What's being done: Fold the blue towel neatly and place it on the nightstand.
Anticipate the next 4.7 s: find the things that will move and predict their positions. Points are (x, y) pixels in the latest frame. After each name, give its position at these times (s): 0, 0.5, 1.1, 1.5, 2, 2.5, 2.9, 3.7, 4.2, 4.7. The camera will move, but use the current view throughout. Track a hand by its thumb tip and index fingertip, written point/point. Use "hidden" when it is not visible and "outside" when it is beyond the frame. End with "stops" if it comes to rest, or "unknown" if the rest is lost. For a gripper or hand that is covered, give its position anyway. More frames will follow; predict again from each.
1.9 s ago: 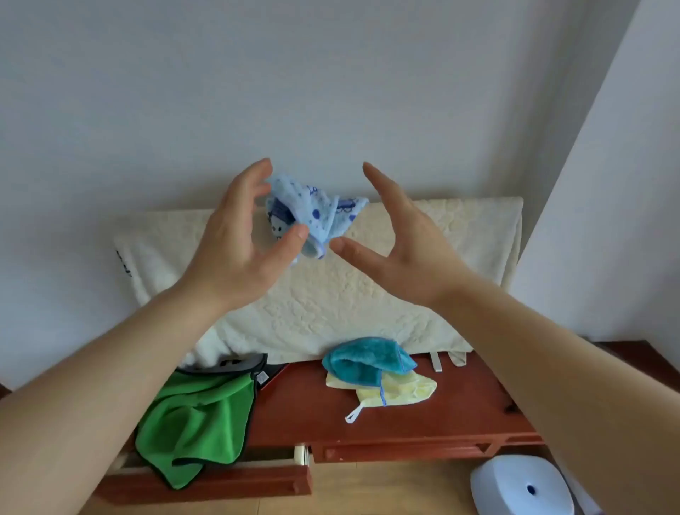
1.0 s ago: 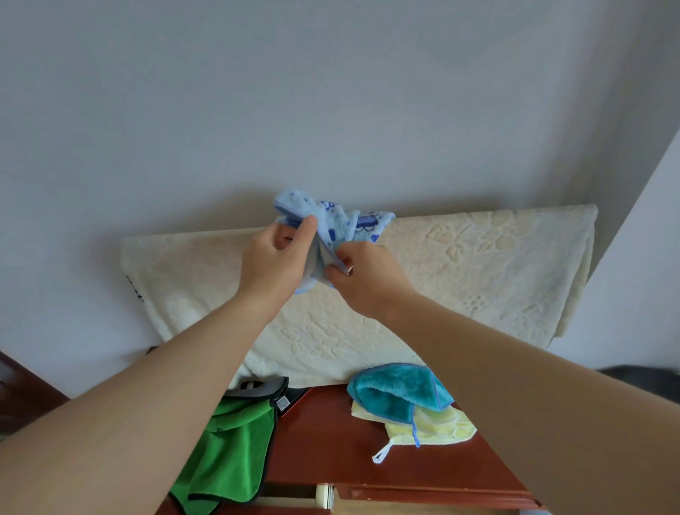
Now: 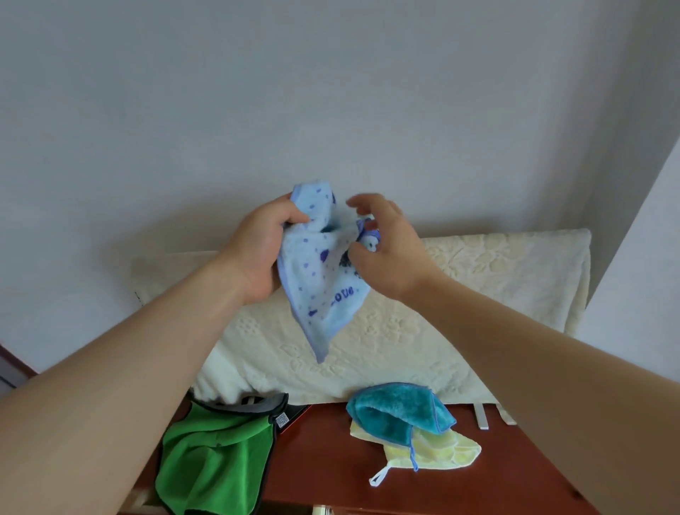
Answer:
light blue patterned towel: (324, 263) (387, 206) (434, 41) (446, 123) (386, 158) (455, 212) (431, 169) (428, 196) (461, 154) (461, 156)
left hand: (306, 218)/(331, 206) (382, 103)/(372, 101) (368, 66)/outside (285, 93)/(268, 85) (293, 97)/(267, 122) (322, 72)/(316, 50) (284, 113)/(275, 103) (342, 22)/(335, 33) (429, 8)/(462, 24) (439, 16)/(424, 8)
right hand: (358, 250)/(342, 206) (355, 158)/(375, 123) outside outside (639, 7)/(629, 30) (583, 17)/(565, 28) (622, 38)/(613, 39) (483, 20)/(504, 46) outside/(431, 27) outside/(415, 29)

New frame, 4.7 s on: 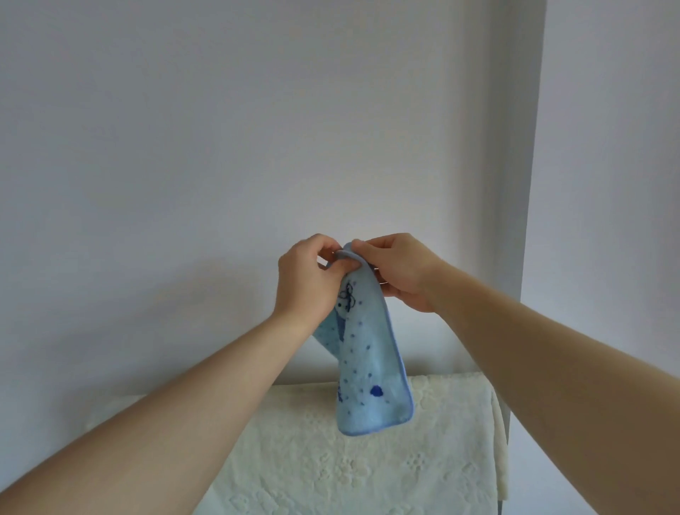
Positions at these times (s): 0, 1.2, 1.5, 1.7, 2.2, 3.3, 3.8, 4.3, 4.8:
light blue patterned towel: (368, 342) (363, 373) (361, 357) (381, 341) (334, 334) (327, 321) (327, 337) (341, 353) (343, 353)
left hand: (354, 257)/(345, 254) (345, 263)/(347, 268) (351, 304)/(343, 310) (320, 337)/(310, 346) (282, 258)/(276, 263) (247, 248)/(250, 254) (252, 254)/(259, 236) (261, 290)/(253, 275) (272, 294)/(277, 288)
right hand: (351, 243)/(341, 263) (339, 256)/(346, 259) (357, 235)/(362, 238) (384, 227)/(390, 233) (415, 251)/(410, 245) (400, 239)/(391, 244) (393, 282)/(383, 248) (399, 272)/(395, 260) (390, 293)/(378, 274)

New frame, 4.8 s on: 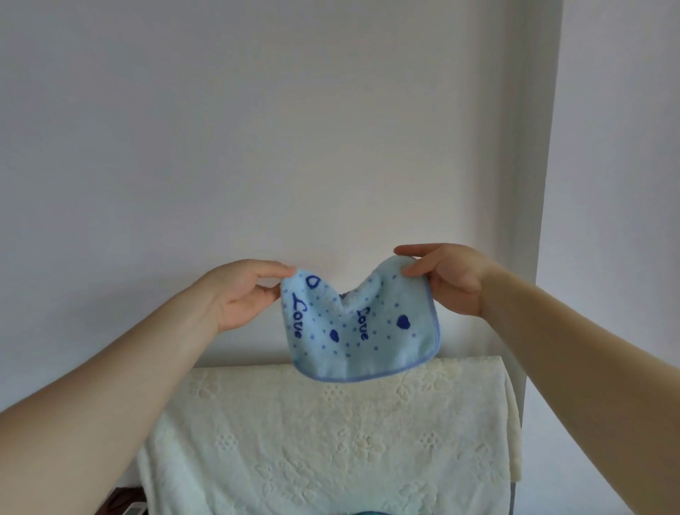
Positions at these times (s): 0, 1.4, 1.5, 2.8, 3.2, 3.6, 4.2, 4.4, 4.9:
light blue patterned towel: (359, 331) (351, 270) (355, 265) (328, 328) (345, 330) (336, 340) (321, 334) (325, 328) (330, 326)
left hand: (293, 275)/(297, 271) (281, 234)/(291, 238) (281, 231)/(293, 236) (349, 256)/(331, 265) (346, 260)/(327, 269) (327, 261)/(326, 259) (327, 254)/(332, 253) (326, 245)/(329, 245) (314, 243)/(314, 252)
right hand: (403, 276)/(392, 258) (424, 232)/(418, 240) (423, 226)/(415, 234) (359, 245)/(355, 245) (361, 260)/(361, 257) (357, 264)/(356, 266) (356, 274)/(366, 280) (359, 268)/(363, 277) (368, 253)/(362, 261)

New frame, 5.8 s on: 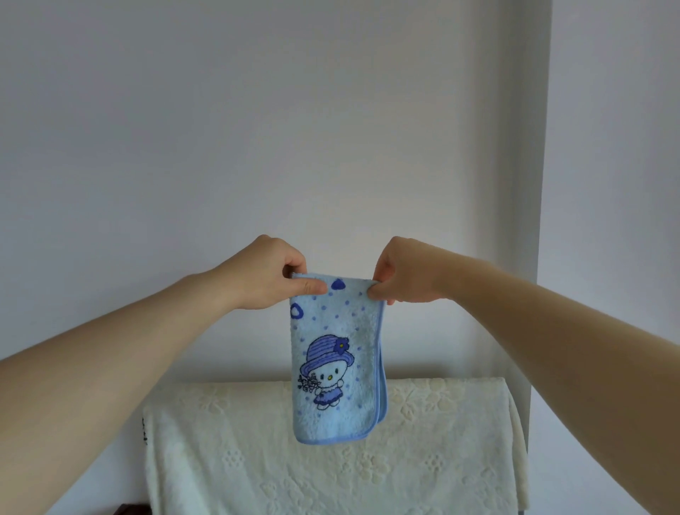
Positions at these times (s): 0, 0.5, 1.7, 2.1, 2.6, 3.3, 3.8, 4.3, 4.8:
light blue patterned towel: (338, 358) (347, 344) (360, 314) (366, 314) (369, 307) (366, 290) (375, 297) (369, 291) (363, 297)
left hand: (324, 289)/(292, 292) (341, 275)/(330, 257) (349, 271)/(348, 278) (342, 300)/(330, 251) (368, 257)/(358, 242) (350, 256)/(359, 249) (333, 288)/(327, 285) (326, 262)/(321, 264) (354, 262)/(344, 283)
right hand: (376, 290)/(384, 299) (369, 293)/(365, 286) (383, 291)/(382, 255) (386, 282)/(393, 261) (384, 263)/(384, 245) (402, 257)/(376, 257) (425, 260)/(408, 261) (420, 258)/(423, 273) (370, 261)/(371, 279)

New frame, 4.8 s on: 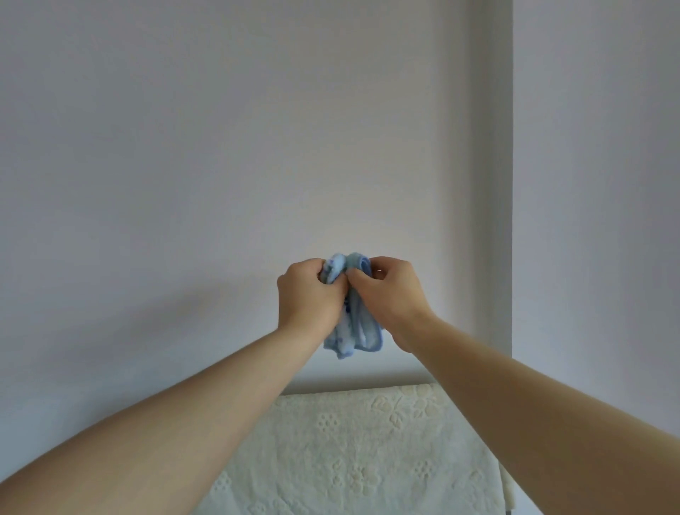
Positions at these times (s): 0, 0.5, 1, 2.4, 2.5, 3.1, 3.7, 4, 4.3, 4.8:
light blue patterned towel: (351, 308) (352, 304) (340, 322) (295, 314) (293, 318) (301, 323) (314, 311) (292, 298) (234, 322) outside
left hand: (341, 274)/(333, 295) (337, 314)/(371, 286) (322, 295)/(325, 280) (292, 313)/(289, 303) (296, 317)/(284, 307) (295, 310)/(299, 300) (290, 292)/(302, 285) (257, 283)/(264, 278) (183, 308)/(189, 300) outside
right hand: (357, 272)/(358, 290) (352, 291)/(348, 286) (358, 292)/(354, 270) (320, 293)/(324, 281) (308, 300)/(310, 264) (323, 308)/(316, 287) (329, 292)/(330, 290) (311, 279)/(311, 267) (267, 289)/(265, 279) (61, 343)/(58, 341)

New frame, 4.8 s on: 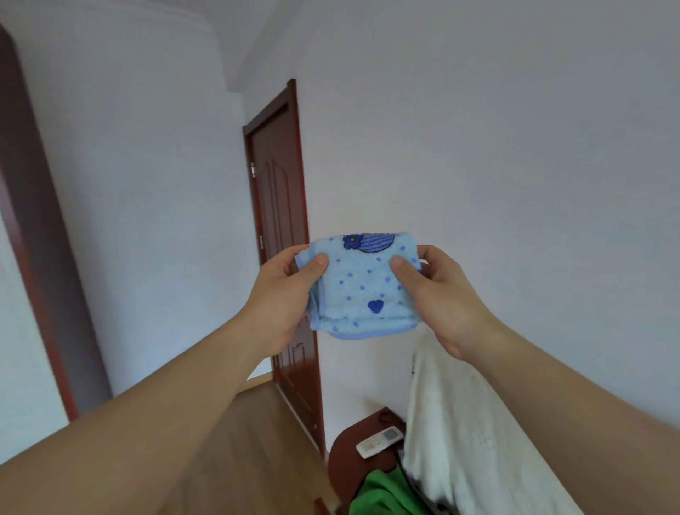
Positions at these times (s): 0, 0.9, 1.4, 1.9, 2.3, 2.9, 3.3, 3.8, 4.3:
light blue patterned towel: (361, 285) (139, 250) (61, 237) outside outside outside outside outside outside
left hand: (320, 257)/(325, 251) (121, 252)/(118, 242) (50, 239)/(43, 234) outside outside outside outside outside outside
right hand: (398, 260)/(396, 257) (151, 237)/(157, 234) (79, 229)/(80, 227) outside outside outside outside outside outside

